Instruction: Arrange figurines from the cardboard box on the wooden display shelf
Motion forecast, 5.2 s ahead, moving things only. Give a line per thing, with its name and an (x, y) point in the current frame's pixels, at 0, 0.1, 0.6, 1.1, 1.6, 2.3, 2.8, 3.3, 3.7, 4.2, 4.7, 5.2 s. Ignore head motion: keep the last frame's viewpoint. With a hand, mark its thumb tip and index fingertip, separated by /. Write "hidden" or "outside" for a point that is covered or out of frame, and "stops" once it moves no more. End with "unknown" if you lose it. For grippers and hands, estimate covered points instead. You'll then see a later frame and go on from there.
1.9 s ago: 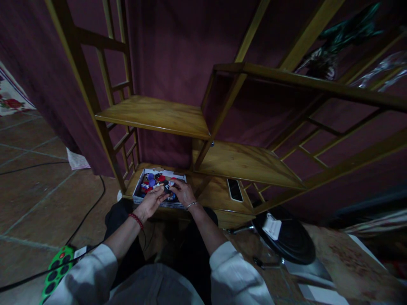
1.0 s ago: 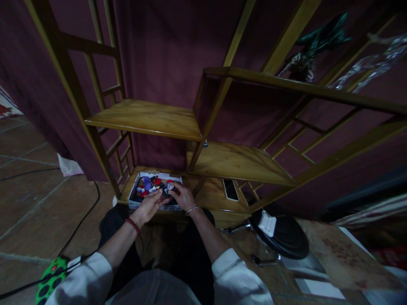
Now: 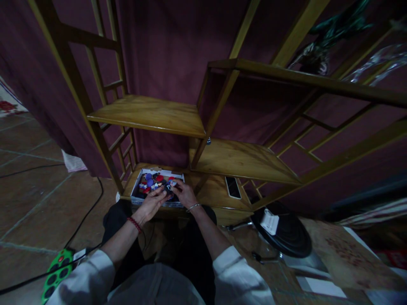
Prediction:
small white cat figurine on dark base: (170, 186) (171, 186) (171, 186) (172, 187) (172, 185) (172, 187) (178, 187) (190, 186) (209, 183) (227, 171) (234, 160) (233, 154)
left hand: (167, 193)/(167, 187) (167, 193)/(167, 188) (169, 193)/(169, 188) (169, 193)/(169, 188) (171, 192)/(170, 188) (171, 193)/(172, 187) (178, 193)/(177, 186) (195, 192)/(192, 186) (212, 188)/(210, 185) (230, 176)/(228, 172) (234, 165)/(235, 160) (233, 160)/(235, 154)
right hand: (172, 188)/(170, 182) (172, 189)/(170, 182) (173, 188)/(170, 183) (173, 188)/(170, 183) (174, 189)/(170, 183) (174, 189)/(171, 184) (178, 191)/(176, 185) (193, 191)/(191, 184) (212, 186)/(209, 182) (230, 175)/(227, 171) (236, 164)/(234, 159) (234, 157)/(232, 152)

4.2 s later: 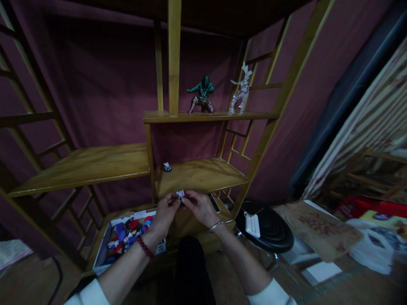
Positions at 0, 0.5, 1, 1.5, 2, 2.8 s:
small white cat figurine on dark base: (180, 196) (186, 183) (188, 176) (188, 173) (188, 170) (184, 165)
left hand: (183, 200)/(182, 196) (188, 187)/(187, 182) (189, 182)/(189, 175) (187, 180)/(189, 173) (187, 178)/(189, 169) (185, 178)/(185, 168)
right hand: (183, 199)/(181, 196) (189, 185)/(186, 181) (189, 178)/(187, 175) (190, 176)/(187, 173) (188, 176)/(186, 169) (184, 170)/(182, 165)

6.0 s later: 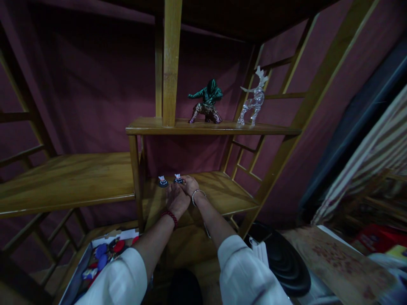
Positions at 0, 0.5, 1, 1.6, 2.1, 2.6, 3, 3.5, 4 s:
left hand: (183, 192)/(182, 188) (183, 192)/(181, 186) (184, 191)/(181, 186) (184, 191)/(181, 186) (184, 192)/(181, 186) (182, 193)/(180, 185) (181, 200)/(184, 191) (178, 211)/(183, 202) (181, 204)/(181, 189)
right hand: (178, 184)/(177, 179) (178, 184)/(176, 180) (178, 184)/(176, 180) (179, 184)/(177, 180) (178, 184)/(177, 180) (181, 187)/(182, 179) (183, 190)/(180, 186) (182, 196)/(176, 191) (177, 181)/(176, 173)

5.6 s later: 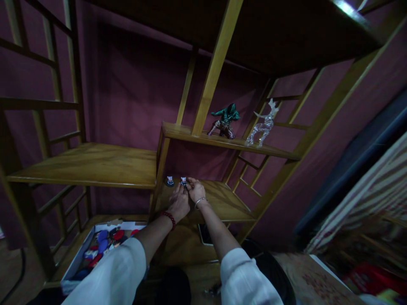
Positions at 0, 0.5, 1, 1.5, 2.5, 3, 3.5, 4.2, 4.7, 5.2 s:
left hand: (186, 201)/(187, 190) (183, 213)/(187, 208) (174, 234)/(181, 219) (166, 253)/(171, 228) (88, 267)/(92, 260) unknown
right hand: (188, 185)/(187, 179) (186, 193)/(182, 188) (177, 208)/(173, 202) (167, 230)/(160, 222) (133, 255)/(126, 252) (129, 260)/(125, 260) (126, 263)/(122, 263) (124, 265)/(122, 261) stops

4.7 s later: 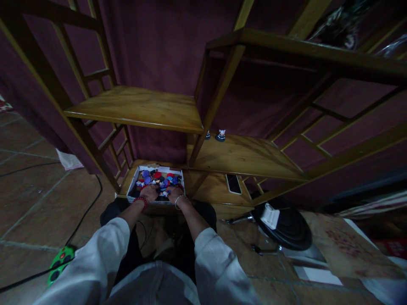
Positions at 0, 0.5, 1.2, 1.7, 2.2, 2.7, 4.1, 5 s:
right hand: (168, 195)/(165, 192) (168, 195)/(165, 192) (169, 196)/(166, 190) (163, 199)/(163, 192) (163, 196)/(163, 193) (162, 198)/(164, 193) (168, 190)/(167, 184) (169, 189)/(166, 183)

